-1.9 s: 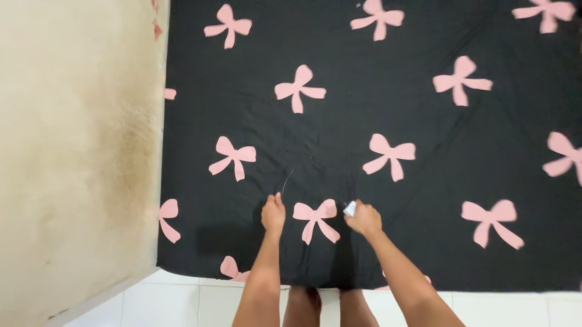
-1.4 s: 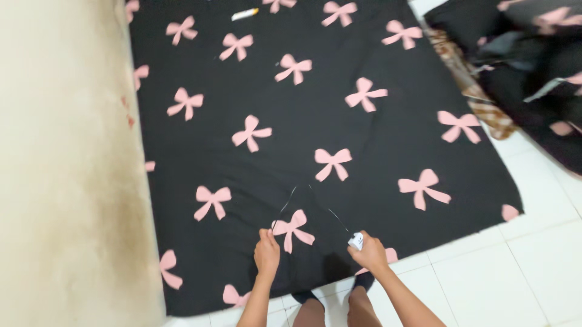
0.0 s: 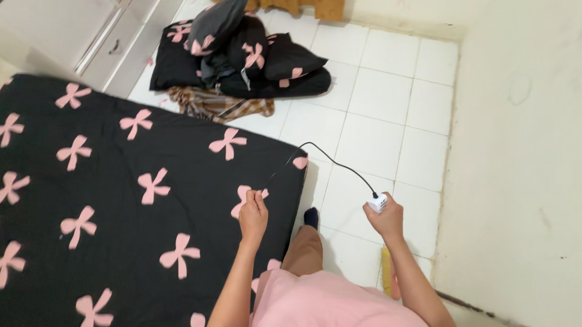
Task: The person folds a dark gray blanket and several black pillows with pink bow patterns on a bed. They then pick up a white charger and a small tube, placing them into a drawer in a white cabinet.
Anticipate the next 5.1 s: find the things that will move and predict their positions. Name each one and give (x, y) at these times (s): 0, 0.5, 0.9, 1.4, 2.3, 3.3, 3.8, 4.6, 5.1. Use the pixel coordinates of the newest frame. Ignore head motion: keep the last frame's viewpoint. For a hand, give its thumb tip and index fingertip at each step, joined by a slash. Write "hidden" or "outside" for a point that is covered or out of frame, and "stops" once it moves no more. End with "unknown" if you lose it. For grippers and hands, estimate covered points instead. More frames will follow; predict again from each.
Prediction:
white charger with black cable: (377, 203) (392, 112) (386, 81) (392, 16) outside outside outside outside outside
left hand: (258, 192)/(258, 197) (271, 127)/(269, 133) (266, 96)/(264, 104) (273, 52)/(273, 60) (260, 29)/(261, 38) (158, 38)/(164, 47) (116, 18)/(122, 26) outside/(86, 1) outside
right hand: (367, 203)/(374, 202) (376, 112)/(384, 116) (371, 81)/(380, 87) (377, 23)/(387, 25) outside outside outside outside outside

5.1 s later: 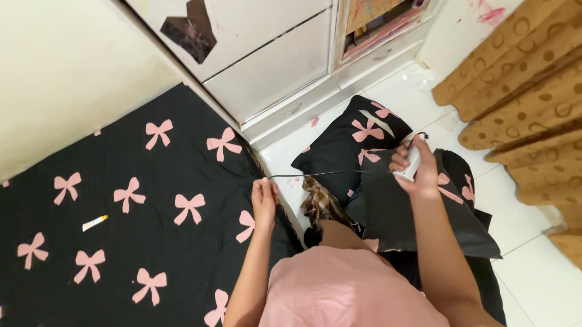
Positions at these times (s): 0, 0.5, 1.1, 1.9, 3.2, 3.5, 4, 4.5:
white charger with black cable: (411, 162) (412, 130) (417, 90) (379, 74) (394, 43) (384, 52) (384, 56) (395, 70)
white wooden drawer with metal handle: (382, 55) (382, 55) (382, 55) (382, 55) (382, 55) (382, 55) (384, 56) (396, 62)
left hand: (265, 178)/(271, 184) (281, 112)/(291, 116) (373, 86)/(377, 89) (360, 71)/(361, 72) (331, 103)/(324, 103) (327, 115)/(318, 108) (324, 122)/(318, 115) (324, 124)/(319, 117)
right hand: (418, 137)/(411, 147) (396, 130)/(396, 133) (399, 104)/(403, 98) (365, 89)/(370, 81) (391, 60)/(392, 51) (387, 64)/(386, 56) (387, 68)/(384, 60) (400, 81)/(396, 74)

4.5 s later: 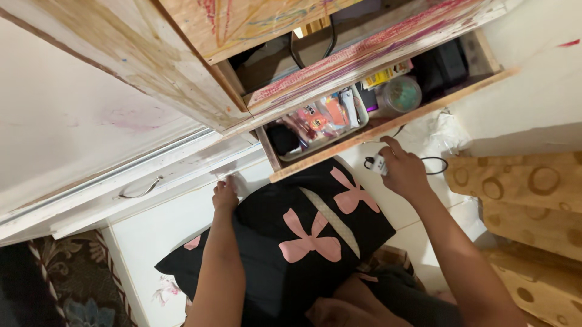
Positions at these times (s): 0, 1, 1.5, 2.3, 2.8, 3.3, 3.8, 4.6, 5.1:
white charger with black cable: (379, 164) (358, 147) (305, 149) (304, 144) (304, 144) (304, 144) (304, 144) hidden hidden
small pink bottle: (227, 182) (284, 162) hidden hidden (281, 125) hidden hidden hidden hidden
small black-framed mirror: (312, 41) (312, 41) (312, 41) (331, 28) (343, 128) (314, 137) stops
left hand: (236, 195)/(231, 177) (285, 175)/(286, 154) (297, 137)/(293, 119) (307, 47)/(305, 27) (322, 134)/(325, 123) (338, 161)/(349, 132) (326, 186)/(343, 159) outside unknown
right hand: (386, 173)/(383, 156) (352, 158)/(352, 123) (314, 120)/(314, 109) (357, 34)/(364, 20) (348, 145)/(374, 106) (360, 151)/(383, 121) (344, 160)/(382, 134) (161, 301)/(209, 198) unknown

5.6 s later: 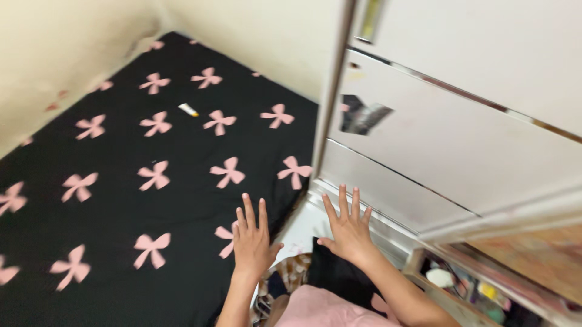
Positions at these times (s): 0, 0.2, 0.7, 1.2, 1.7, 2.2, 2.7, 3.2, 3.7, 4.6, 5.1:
white tube with yellow cap: (188, 110) (188, 110) (188, 110) (188, 110) (188, 110) (188, 110) (188, 110) (188, 110) (188, 110) (190, 121) (199, 137)
left hand: (281, 246)/(260, 198) (233, 239)/(198, 194) (151, 230)/(103, 191) (150, 219)/(99, 189) (172, 168)/(126, 145) (193, 145)/(151, 130) (194, 157)/(162, 142) (203, 153)/(180, 142) (210, 163)/(199, 154) (214, 162)/(198, 152) (194, 147)/(183, 131)
right hand: (319, 244)/(326, 195) (278, 228)/(277, 176) (206, 201)/(203, 153) (201, 180)/(196, 134) (207, 130)/(200, 96) (215, 106)/(204, 79) (212, 119)/(202, 97) (198, 122)/(188, 104) (191, 122)/(187, 104) (200, 126)/(193, 124) (209, 135)/(203, 133)

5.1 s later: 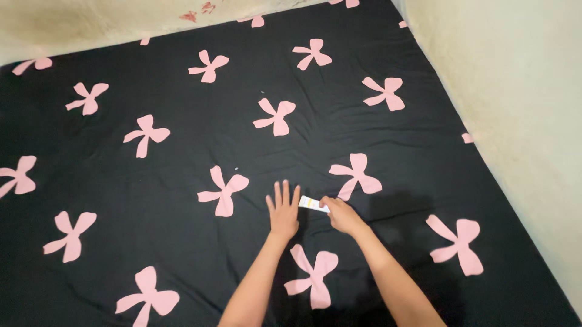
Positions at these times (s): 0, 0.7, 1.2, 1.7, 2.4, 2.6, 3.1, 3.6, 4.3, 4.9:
white tube with yellow cap: (313, 204) outside outside hidden hidden hidden hidden hidden outside outside
left hand: (294, 220)/(297, 187) outside outside unknown
right hand: (329, 215)/(322, 206) outside outside unknown

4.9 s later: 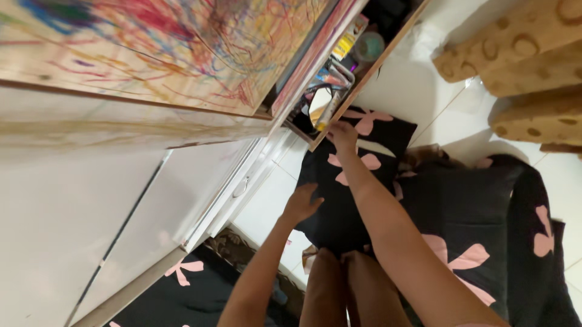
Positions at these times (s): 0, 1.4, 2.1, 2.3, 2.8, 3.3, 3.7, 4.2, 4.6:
white wooden drawer with metal handle: (366, 73) (324, 74) (337, 57) stops
left hand: (322, 199)/(315, 184) (292, 132)/(294, 117) (298, 145)/(302, 127) (310, 169)/(312, 132) (320, 224)/(293, 176) outside/(333, 278) outside outside outside
right hand: (331, 123)/(331, 121) (317, 104)/(314, 80) (322, 110)/(332, 82) (324, 130)/(351, 98) (350, 212)/(394, 157) outside/(508, 295) outside outside outside

